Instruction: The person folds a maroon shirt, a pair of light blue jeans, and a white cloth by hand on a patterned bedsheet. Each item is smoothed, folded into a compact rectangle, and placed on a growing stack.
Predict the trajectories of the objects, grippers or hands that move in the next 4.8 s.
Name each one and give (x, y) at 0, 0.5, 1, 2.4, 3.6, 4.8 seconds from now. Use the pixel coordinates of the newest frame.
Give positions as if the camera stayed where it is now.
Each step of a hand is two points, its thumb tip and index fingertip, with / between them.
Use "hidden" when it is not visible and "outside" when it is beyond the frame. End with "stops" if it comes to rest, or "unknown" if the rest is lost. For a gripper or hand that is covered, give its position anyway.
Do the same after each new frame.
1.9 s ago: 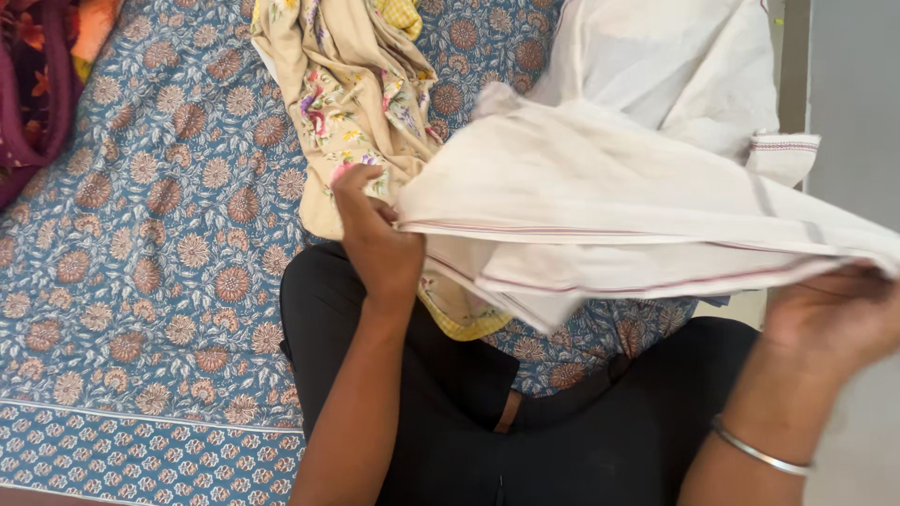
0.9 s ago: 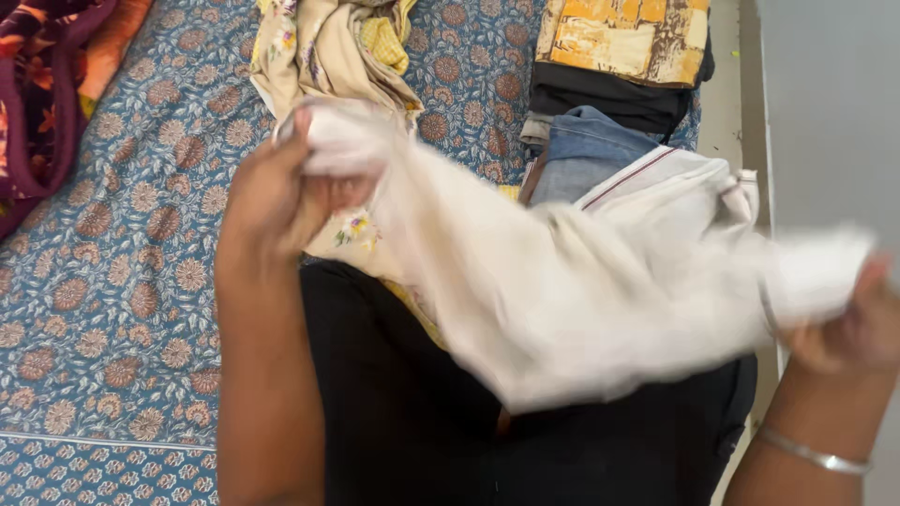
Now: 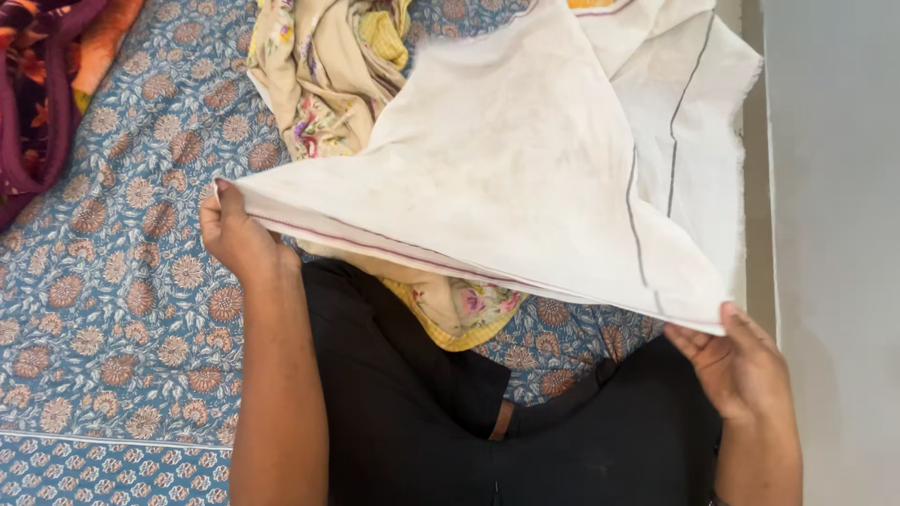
white cloth with striped border: (527, 176) (542, 177) (547, 181) (509, 197) (544, 173) (533, 172)
left hand: (219, 184)/(232, 191) (455, 171)/(434, 121) (554, 132)/(543, 99) (383, 115)/(384, 113) outside (256, 170)/(287, 175)
right hand: (731, 302)/(701, 296) (643, 215)/(680, 203) (511, 270)/(535, 231) (463, 295)/(473, 282) (683, 220)/(690, 217) (701, 284)/(694, 275)

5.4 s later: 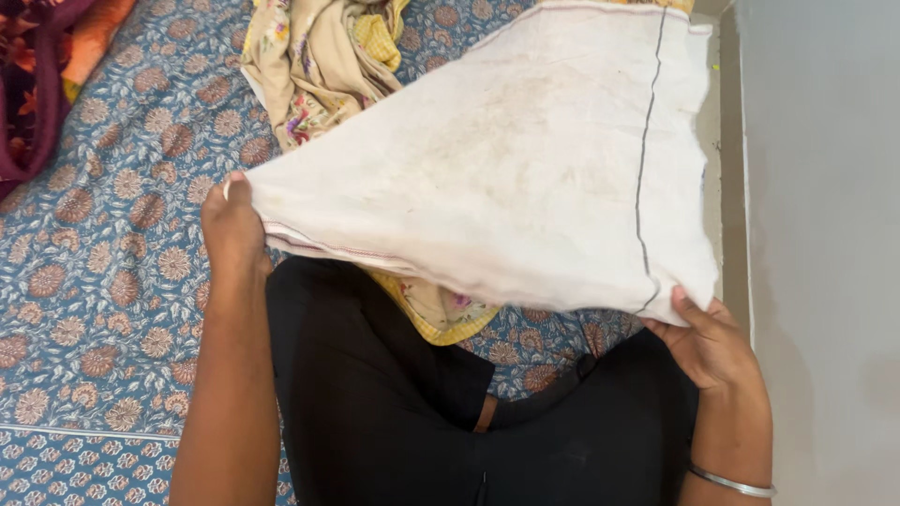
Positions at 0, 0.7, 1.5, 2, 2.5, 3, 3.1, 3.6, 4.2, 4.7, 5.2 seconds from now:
white cloth with striped border: (520, 169) (536, 179) (529, 210) (535, 226) (530, 214) (538, 219) (538, 220) (554, 187) (565, 255) (551, 232) (531, 231)
left hand: (239, 173)/(254, 176) (287, 190)/(282, 183) (214, 230)/(237, 272) (342, 200)/(337, 205) (394, 179)/(384, 179) (373, 154)/(385, 157) (382, 153)/(390, 156) (237, 76)/(257, 86) (261, 55)/(269, 51) (414, 138)/(388, 108) (533, 323)/(525, 325)
right hand: (679, 290)/(661, 278) (696, 286)/(676, 271) (748, 333)/(750, 304) (755, 303)/(712, 302) (701, 218)/(687, 221) (734, 222)/(722, 227) (722, 220)/(708, 224) (862, 222)/(846, 195) (868, 207)/(854, 196) (722, 206)/(756, 203) (546, 163)/(565, 130)

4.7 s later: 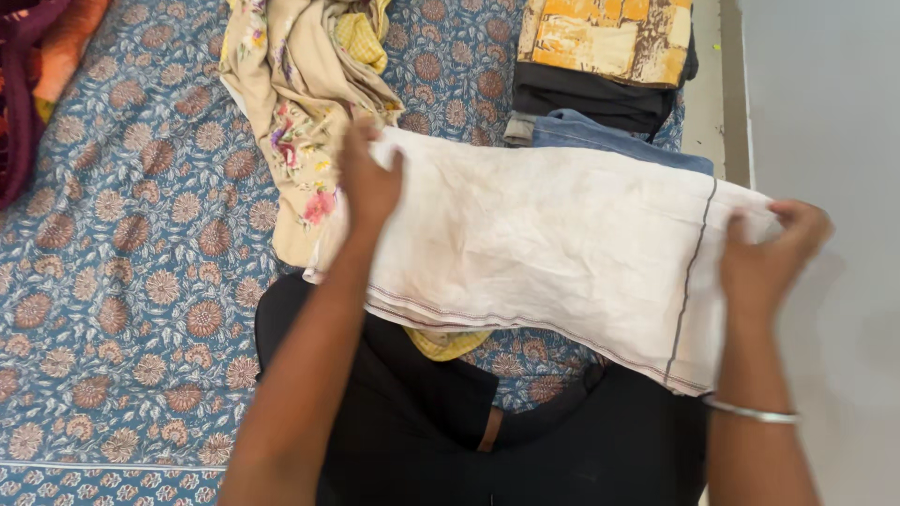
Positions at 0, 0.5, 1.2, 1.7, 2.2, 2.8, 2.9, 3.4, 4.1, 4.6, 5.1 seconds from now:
white cloth with striped border: (548, 246) (528, 247) (525, 249) (554, 276) (715, 55) (586, 224) (589, 217) (599, 233) (600, 235) (608, 255) (631, 228)
left hand: (402, 154)/(373, 125) (534, 343)/(525, 344) (473, 320)/(459, 297) (393, 217)/(401, 193) outside (476, 286)/(476, 275) (481, 285)/(476, 274) (502, 208)/(501, 219) (505, 228)/(501, 230) (507, 224)/(494, 201) (526, 167)/(511, 136)
right hand: (724, 213)/(759, 209) (540, 176)/(558, 140) (579, 145)/(576, 156) (788, 200)/(736, 171) outside (658, 340)/(651, 320) (657, 332)/(647, 322) (663, 244)/(701, 249) (667, 254)/(669, 254) (704, 261)/(722, 248) (775, 210)/(764, 209)

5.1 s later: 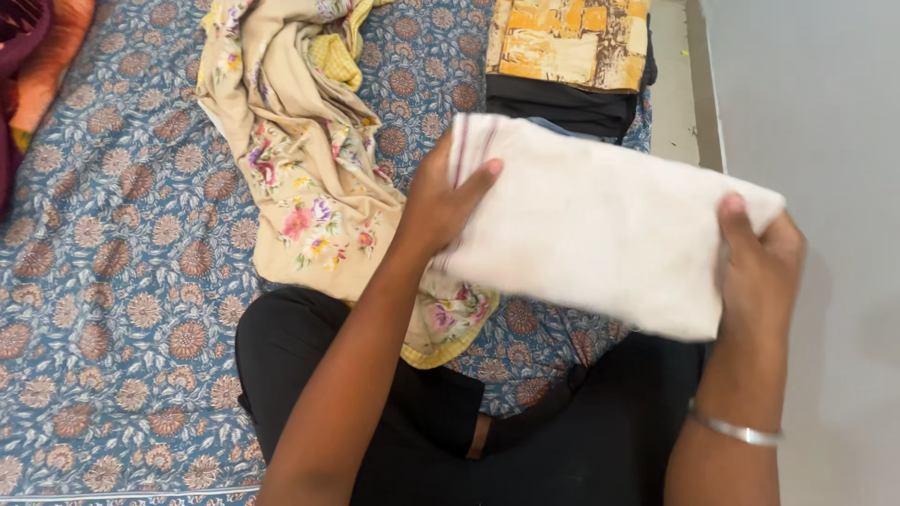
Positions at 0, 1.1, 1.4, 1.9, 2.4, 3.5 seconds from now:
white cloth with striped border: (598, 228) (570, 220) (560, 224) (570, 232) (554, 290) (586, 214)
left hand: (492, 173)/(477, 143) (524, 298)/(525, 286) (536, 311)/(535, 305) (517, 303)/(541, 284) (509, 301)/(484, 248) (581, 209)/(584, 160)
right hand: (732, 203)/(724, 203) (591, 207)/(609, 159) (562, 197)/(580, 178) (631, 214)/(631, 206) (594, 318)/(625, 271) (575, 219)/(602, 175)

